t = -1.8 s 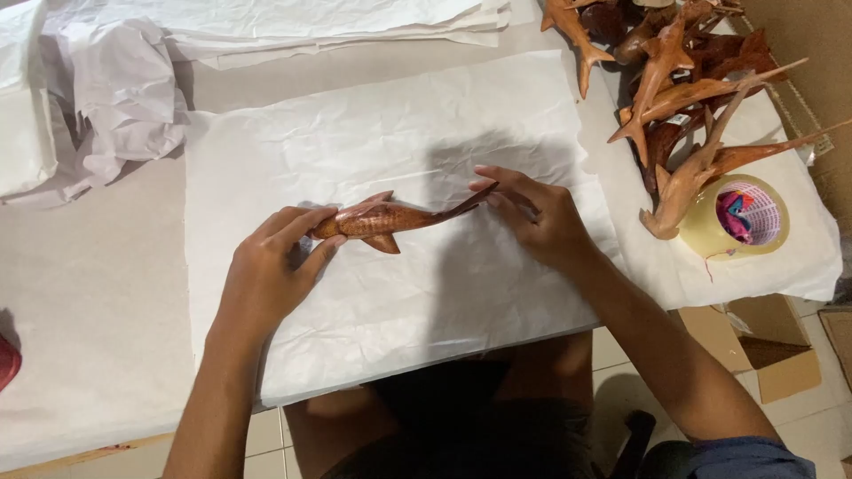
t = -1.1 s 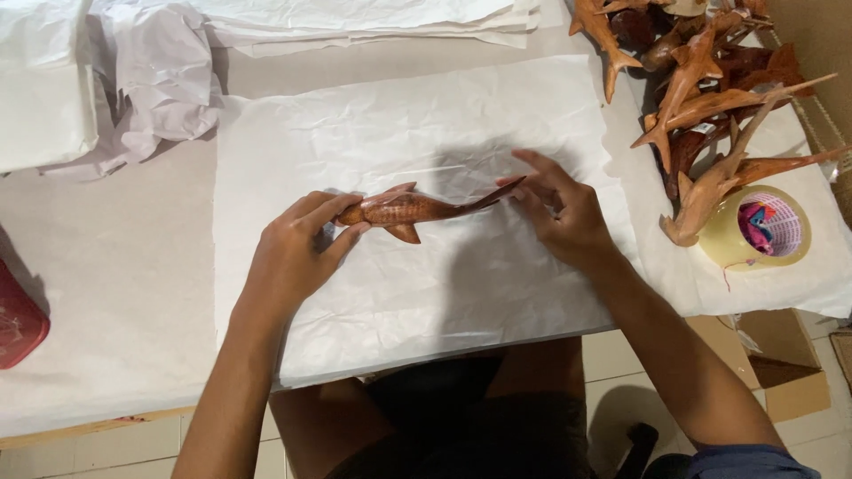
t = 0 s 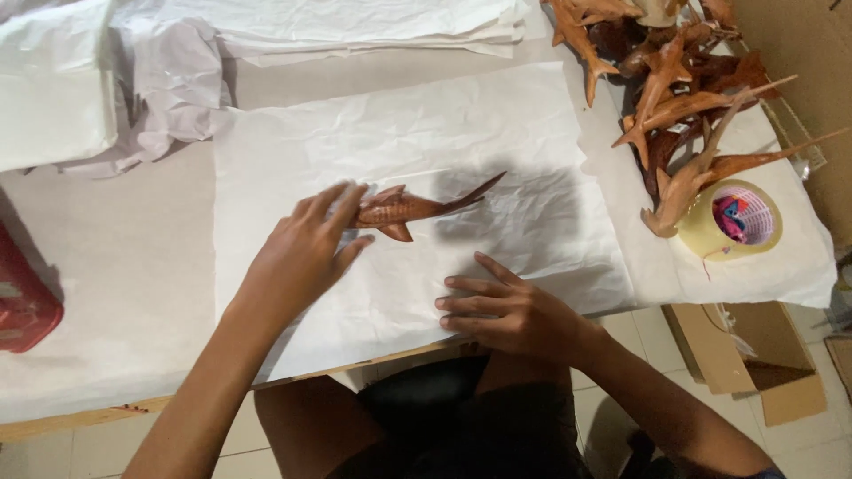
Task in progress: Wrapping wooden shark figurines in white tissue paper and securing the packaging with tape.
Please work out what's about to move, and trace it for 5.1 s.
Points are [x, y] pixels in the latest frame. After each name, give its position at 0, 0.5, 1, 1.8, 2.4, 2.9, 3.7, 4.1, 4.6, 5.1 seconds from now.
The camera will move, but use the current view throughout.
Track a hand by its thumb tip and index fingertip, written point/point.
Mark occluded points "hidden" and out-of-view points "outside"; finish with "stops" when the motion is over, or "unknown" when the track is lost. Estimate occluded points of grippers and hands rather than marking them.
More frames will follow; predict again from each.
white tissue paper sheet: [415, 246] [415, 246] [415, 246] [411, 245] [417, 197] [404, 178] [426, 246] stops
left hand: [368, 242]/[366, 186] [403, 296]/[387, 222] [405, 333]/[414, 318] [408, 333]/[408, 327] [388, 201]/[389, 198] [371, 164]/[376, 160] [415, 361]/[412, 334] [356, 234]/[358, 192] [355, 239]/[361, 213] [357, 243]/[364, 220]
right hand: [464, 329]/[444, 328] [464, 331]/[448, 328] [455, 262]/[438, 232] [405, 217]/[404, 207] [467, 251]/[465, 227] [430, 225]/[407, 190] [452, 219]/[435, 186] [480, 200]/[470, 190] [479, 219]/[471, 215] [475, 226]/[470, 222]

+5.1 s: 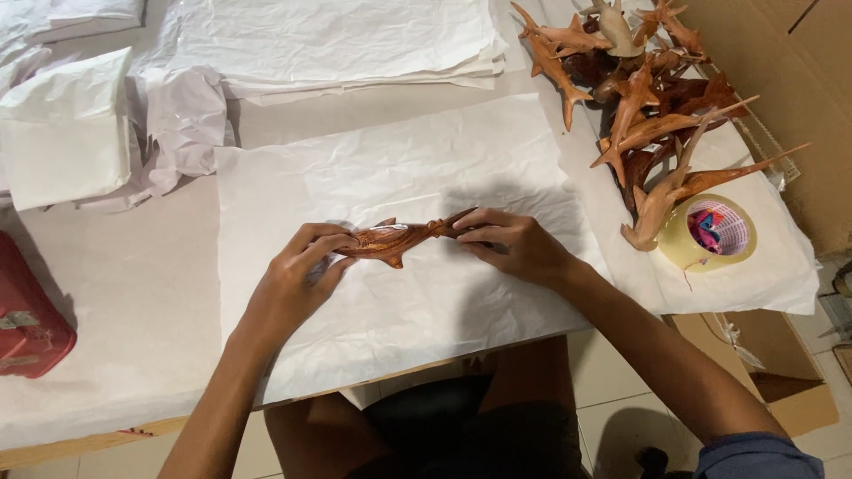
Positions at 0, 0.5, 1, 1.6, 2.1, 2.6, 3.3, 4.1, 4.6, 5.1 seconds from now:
white tissue paper sheet: [406, 266] [406, 266] [406, 266] [406, 266] [406, 266] [406, 266] [406, 266] [406, 266] [412, 223] [406, 205]
left hand: [350, 264]/[356, 242] [355, 259]/[356, 231] [353, 262]/[354, 232] [349, 264]/[351, 232] [349, 269]/[352, 248] [354, 275]/[352, 240] [354, 261]/[358, 221] [427, 381]/[424, 340] [402, 313]/[406, 304] [373, 198]/[375, 193]
right hand: [461, 245]/[456, 241] [468, 241]/[467, 232] [466, 240]/[462, 234] [469, 235]/[472, 213] [466, 231]/[455, 227] [471, 251]/[454, 210] [457, 236]/[444, 216] [454, 364]/[446, 330] [440, 250]/[430, 237] [419, 269]/[395, 248]

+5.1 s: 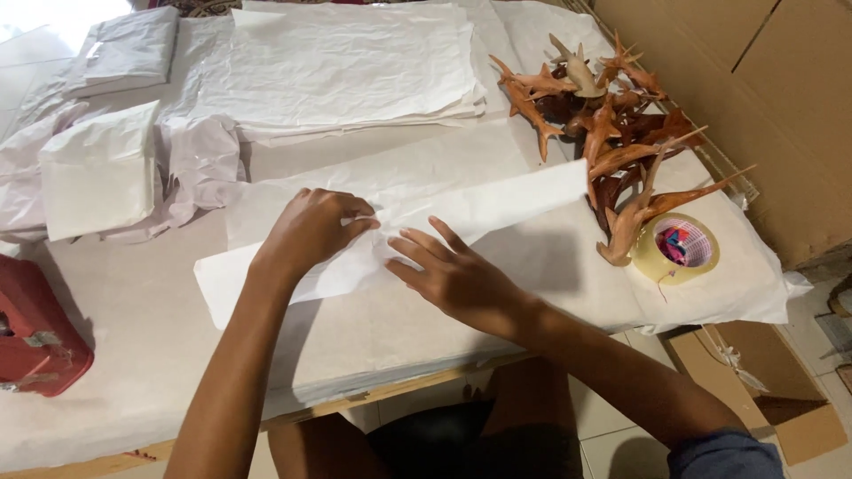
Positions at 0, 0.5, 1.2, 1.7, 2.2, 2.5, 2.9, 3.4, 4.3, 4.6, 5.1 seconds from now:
white tissue paper sheet: [397, 224] [395, 226] [388, 219] [381, 217] [376, 212] [375, 209] [372, 225] [377, 230] stops
left hand: [369, 221]/[371, 217] [368, 219]/[371, 199] [412, 268]/[407, 229] [402, 266]/[402, 230] [400, 263]/[402, 231] [400, 263]/[404, 233] [399, 265]/[404, 238] [384, 269]/[386, 255] [338, 262]/[342, 253] [325, 280]/[340, 248] [299, 292]/[343, 259]
right hand: [411, 283]/[389, 264] [425, 245]/[412, 210] [430, 234]/[422, 216] [371, 166]/[363, 146] [366, 170]/[374, 152] [357, 164]/[358, 152] [395, 230]/[388, 225] [392, 243]/[385, 239] [442, 240]/[439, 234] [452, 229]/[448, 229] [487, 233]/[477, 230]

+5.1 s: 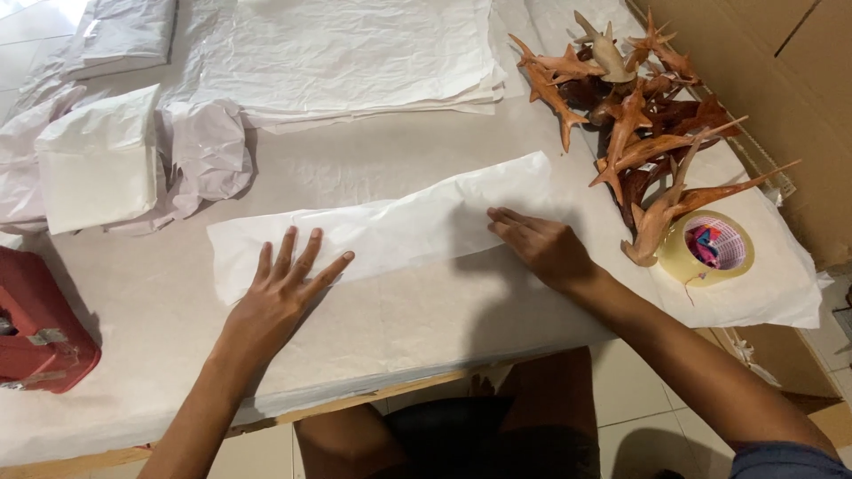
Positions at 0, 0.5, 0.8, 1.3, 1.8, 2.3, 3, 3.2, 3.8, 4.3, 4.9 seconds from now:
white tissue paper sheet: [391, 232] [394, 233] [386, 237] [384, 238] [409, 237] [415, 235] [417, 228] [419, 229] [420, 230] [369, 238] [392, 237]
left hand: [307, 290]/[353, 257] [287, 310]/[354, 264] [278, 318]/[347, 265] [267, 310]/[290, 236] [421, 233]/[422, 195] [419, 236]/[419, 197] [416, 240]/[417, 199] [421, 242]/[421, 203] [422, 246]/[427, 208] [428, 245]/[428, 212] [428, 250]/[437, 214]
right hand: [504, 231]/[494, 227] [468, 240]/[463, 218] [420, 231]/[418, 184] [443, 240]/[441, 189] [481, 217]/[481, 185] [456, 253]/[458, 199] [502, 282]/[501, 264] [485, 247]/[481, 237] [495, 213]/[490, 206] [473, 234]/[467, 186] [528, 197]/[523, 199]

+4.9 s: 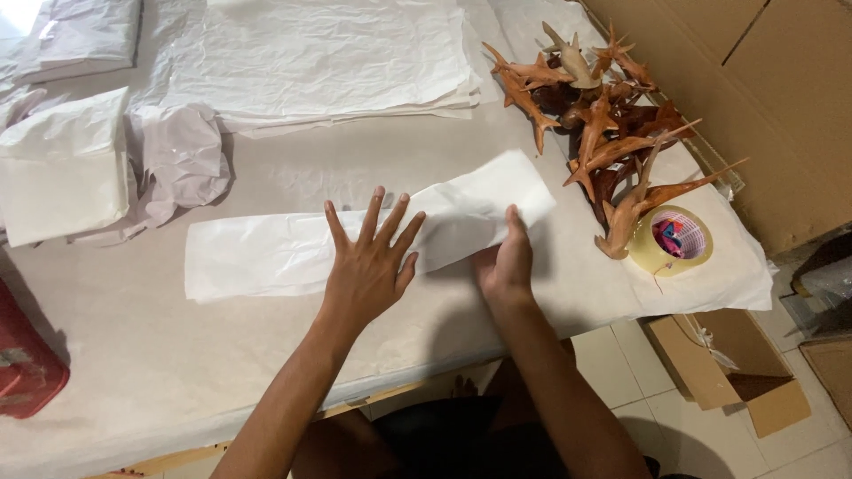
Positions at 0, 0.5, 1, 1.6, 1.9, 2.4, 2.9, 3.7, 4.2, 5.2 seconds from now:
white tissue paper sheet: [379, 239] [387, 236] [363, 243] [346, 246] [341, 247] [344, 244] [330, 247] [334, 239] [366, 231] [390, 226]
left hand: [416, 251]/[425, 216] [414, 255]/[438, 223] [410, 259]/[414, 230] [411, 233]/[403, 222] [410, 246]/[405, 202] [340, 254]/[328, 218] [257, 260]/[196, 303] [291, 250]/[277, 241] [327, 263]/[326, 201] [368, 264]/[389, 211]
right hand: [512, 196]/[505, 199] [480, 202]/[485, 200] [453, 240]/[407, 211] [422, 227]/[412, 231] [416, 250]/[407, 208] [415, 247]/[406, 210] [418, 248]/[404, 213] [420, 241]/[365, 246] [427, 238]/[381, 250] [418, 237]/[407, 214]

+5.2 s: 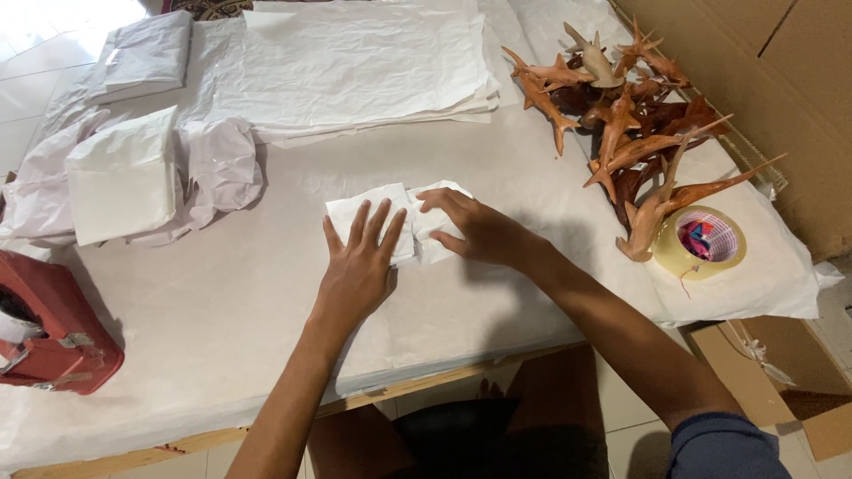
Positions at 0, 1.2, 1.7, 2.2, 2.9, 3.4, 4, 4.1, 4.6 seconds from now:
white tissue paper sheet: [406, 226] [385, 232] [385, 238] [392, 243] [395, 240] [403, 244] [399, 244] stops
left hand: [386, 262]/[405, 212] [380, 271]/[381, 228] [377, 256]/[382, 224] [387, 249]/[388, 220] [389, 262]/[386, 228] stops
right hand: [433, 237]/[422, 214] [389, 246]/[383, 221] [393, 254]/[388, 230] [416, 238]/[403, 213] [412, 228]/[410, 196] [54, 347]/[48, 336] [17, 344]/[49, 344] outside/[50, 341] outside/[25, 359]

